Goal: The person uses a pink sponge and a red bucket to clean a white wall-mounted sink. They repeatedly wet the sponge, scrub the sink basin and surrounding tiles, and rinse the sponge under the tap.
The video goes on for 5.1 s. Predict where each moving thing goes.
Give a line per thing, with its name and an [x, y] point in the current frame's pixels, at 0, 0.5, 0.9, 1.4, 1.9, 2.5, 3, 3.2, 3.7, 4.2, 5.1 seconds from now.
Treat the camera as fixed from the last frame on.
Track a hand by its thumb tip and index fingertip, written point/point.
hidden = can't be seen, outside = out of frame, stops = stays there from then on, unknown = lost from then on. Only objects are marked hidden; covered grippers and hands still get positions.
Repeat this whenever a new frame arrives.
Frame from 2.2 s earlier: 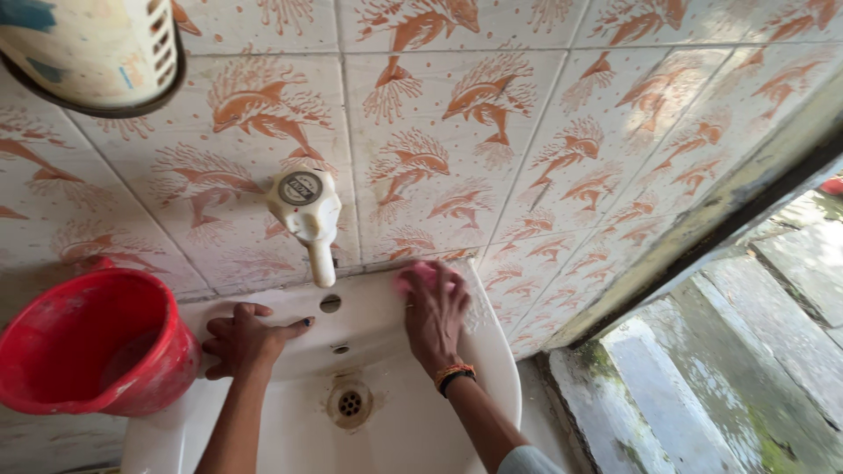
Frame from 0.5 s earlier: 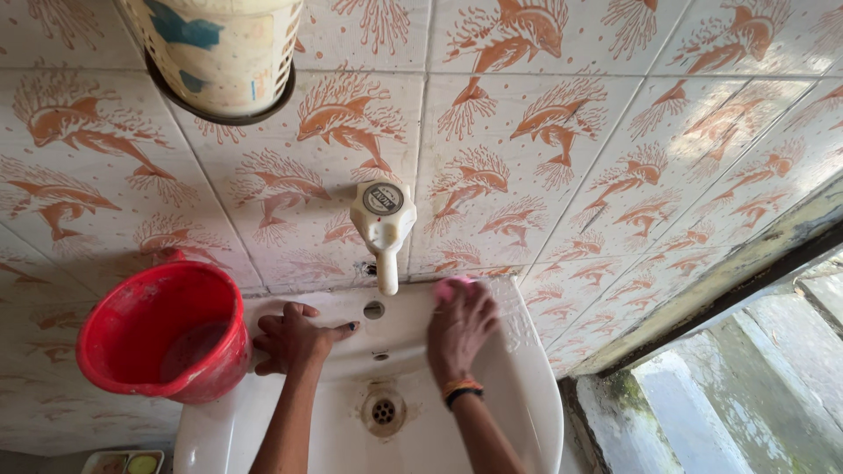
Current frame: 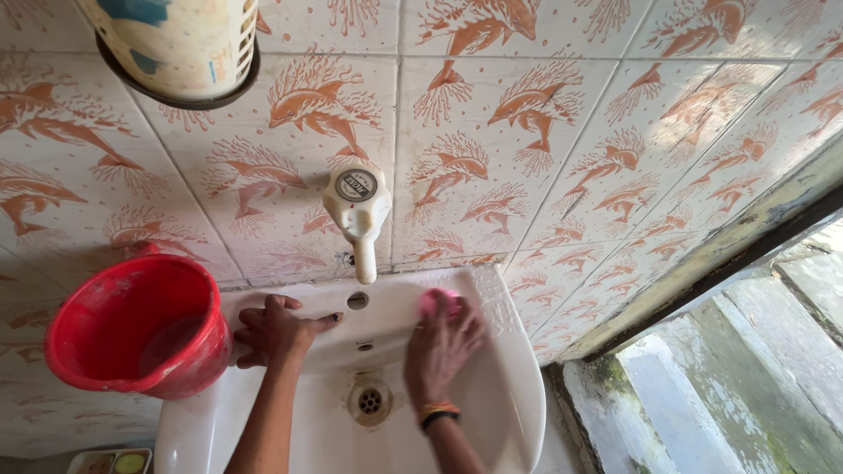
pink sponge: [440, 303] [439, 310] [450, 310] [445, 307] [450, 309] [417, 311] [400, 310] [435, 300] [473, 275] [470, 275] [349, 297]
right hand: [428, 311]/[433, 293] [421, 309]/[437, 294] [434, 322]/[448, 297] [433, 321]/[444, 297] [440, 324]/[445, 299] [406, 327]/[411, 299] [391, 321]/[393, 303] [431, 310]/[424, 293] [483, 299]/[469, 273] [468, 298]/[463, 268] [354, 318]/[348, 300]

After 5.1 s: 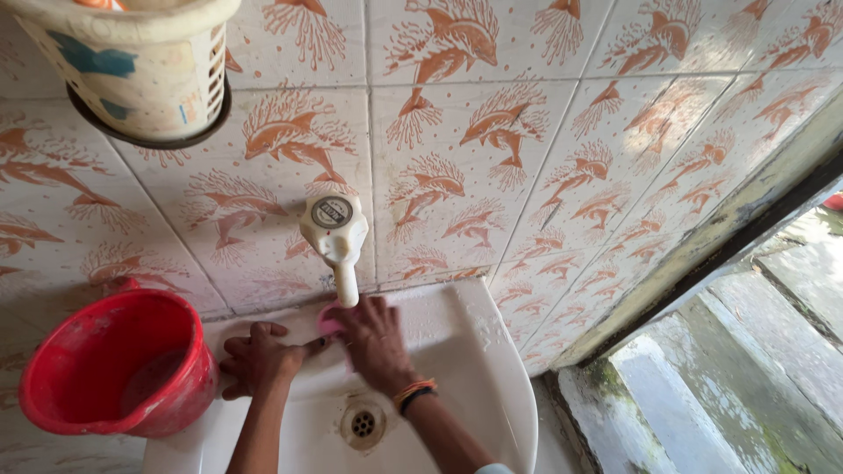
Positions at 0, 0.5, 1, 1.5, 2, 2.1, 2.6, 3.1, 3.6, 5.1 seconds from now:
pink sponge: [333, 319] [341, 326] [346, 339] [337, 323] [327, 324] [340, 323] [342, 328] [338, 349] [238, 383] [356, 408]
small red plastic bucket: [119, 365] [119, 365] [119, 365] [119, 365] [119, 365] [119, 365] [119, 365] [119, 365] [119, 384] [178, 403]
left hand: [328, 346]/[280, 337] [325, 349]/[279, 338] [326, 348]/[280, 337] [323, 349]/[277, 338] [320, 350]/[277, 339] [321, 351]/[279, 341] [317, 360]/[279, 330] [132, 376]/[68, 358] [69, 403]/[92, 404] [241, 396]/[205, 359]
right hand: [339, 340]/[332, 322] [348, 343]/[341, 328] [346, 362]/[338, 337] [349, 338]/[342, 315] [329, 345]/[321, 326] [346, 333]/[345, 309] [346, 329]/[346, 312] [352, 327]/[343, 324] [232, 372]/[247, 316] [348, 357]/[360, 357]

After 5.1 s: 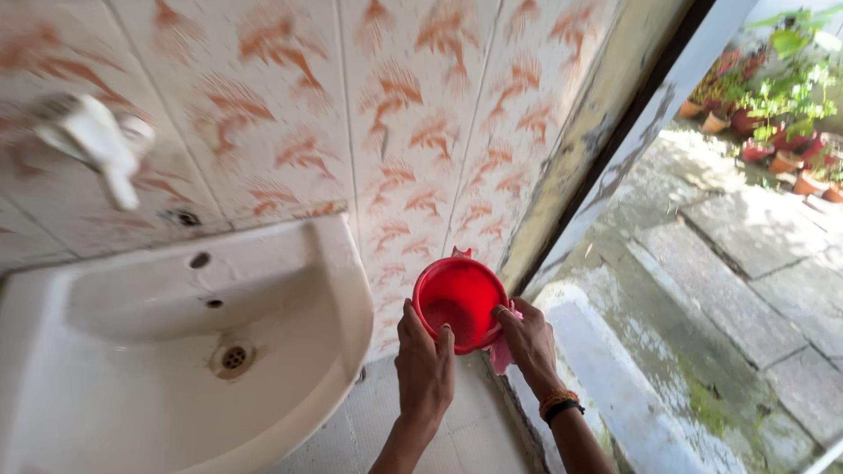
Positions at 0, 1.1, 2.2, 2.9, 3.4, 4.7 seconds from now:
pink sponge: [502, 345] [454, 305] [425, 265] [428, 252] [424, 313] [408, 297]
small red plastic bucket: [460, 303] [403, 272] [361, 306] [361, 306] hidden hidden
left hand: [443, 321]/[405, 298] [394, 305]/[374, 286] [372, 269]/[359, 259] [371, 236]/[366, 223] [323, 293]/[315, 287] [347, 336]/[336, 315]
right hand: [500, 306]/[499, 311] [444, 287]/[451, 290] [410, 251]/[434, 243] [424, 221]/[433, 231] [435, 288]/[438, 292] [395, 310]/[396, 300]

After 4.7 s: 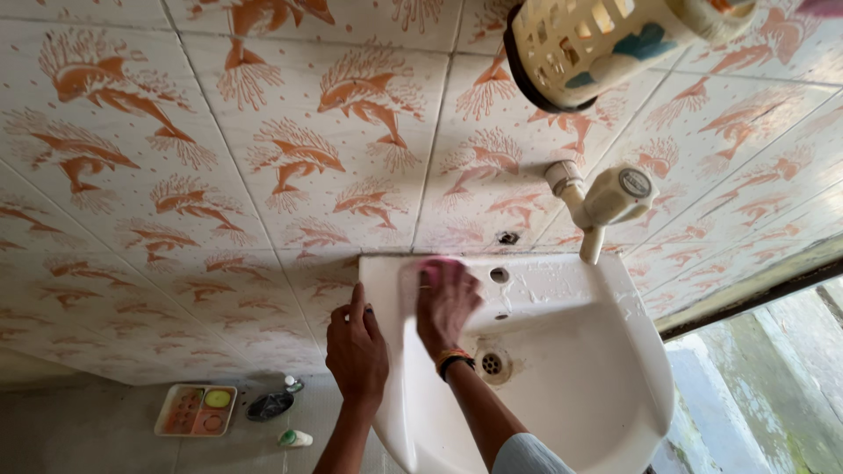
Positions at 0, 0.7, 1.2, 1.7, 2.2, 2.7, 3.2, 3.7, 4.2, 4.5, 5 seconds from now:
pink sponge: [439, 271] [458, 276] [454, 273] [454, 268] [451, 270] [424, 273] [415, 310] [408, 296] [414, 308] [393, 281] [401, 297]
right hand: [422, 284]/[424, 274] [445, 283]/[456, 266] [447, 280]/[461, 267] [451, 271]/[461, 260] [448, 271]/[458, 262] [423, 275]/[432, 264] [425, 315]/[412, 300] [407, 305]/[409, 287] [408, 315]/[409, 296] [391, 294]/[395, 275] [402, 304]/[401, 290]

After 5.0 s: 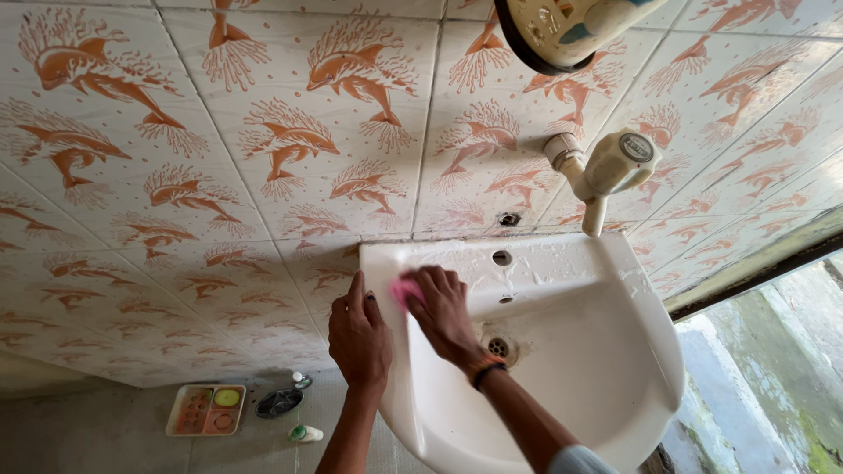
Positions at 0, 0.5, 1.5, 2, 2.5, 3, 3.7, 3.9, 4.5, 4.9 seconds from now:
pink sponge: [406, 290] [405, 282] [447, 277] [445, 260] [391, 299] [382, 282] [378, 274] [384, 293] [378, 260] [381, 264]
left hand: [369, 297]/[358, 274] [370, 298]/[358, 275] [375, 298]/[364, 278] [376, 300]/[365, 279] [361, 302]/[355, 284] [359, 305]/[356, 289] stops
right hand: [406, 297]/[405, 282] [404, 289]/[404, 272] [440, 281]/[442, 267] [446, 262]/[450, 250] [389, 316]/[380, 295] [387, 295]/[379, 279] [377, 279]/[372, 269] [388, 301]/[381, 286] [384, 269]/[378, 252] [384, 276]/[379, 263]

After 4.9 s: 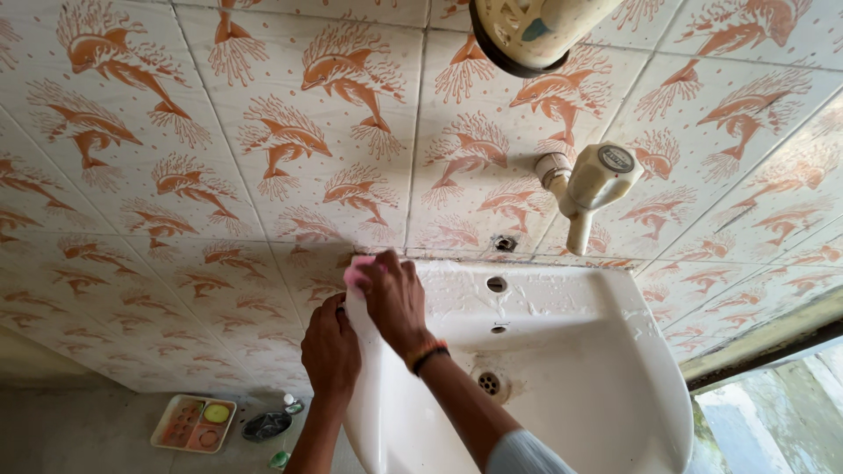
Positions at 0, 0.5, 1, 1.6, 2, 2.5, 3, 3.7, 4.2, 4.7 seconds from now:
pink sponge: [360, 271] [364, 264] [367, 266] [364, 276] [365, 264] [364, 264] [374, 263] [362, 263] [352, 293] [370, 269]
right hand: [362, 284]/[357, 270] [368, 276]/[363, 260] [372, 283]/[367, 266] [370, 288]/[364, 271] [367, 276]/[363, 266] [364, 271]/[362, 257] [375, 271]/[374, 255] [363, 277]/[354, 265] [360, 298]/[353, 286] [374, 283]/[366, 268]

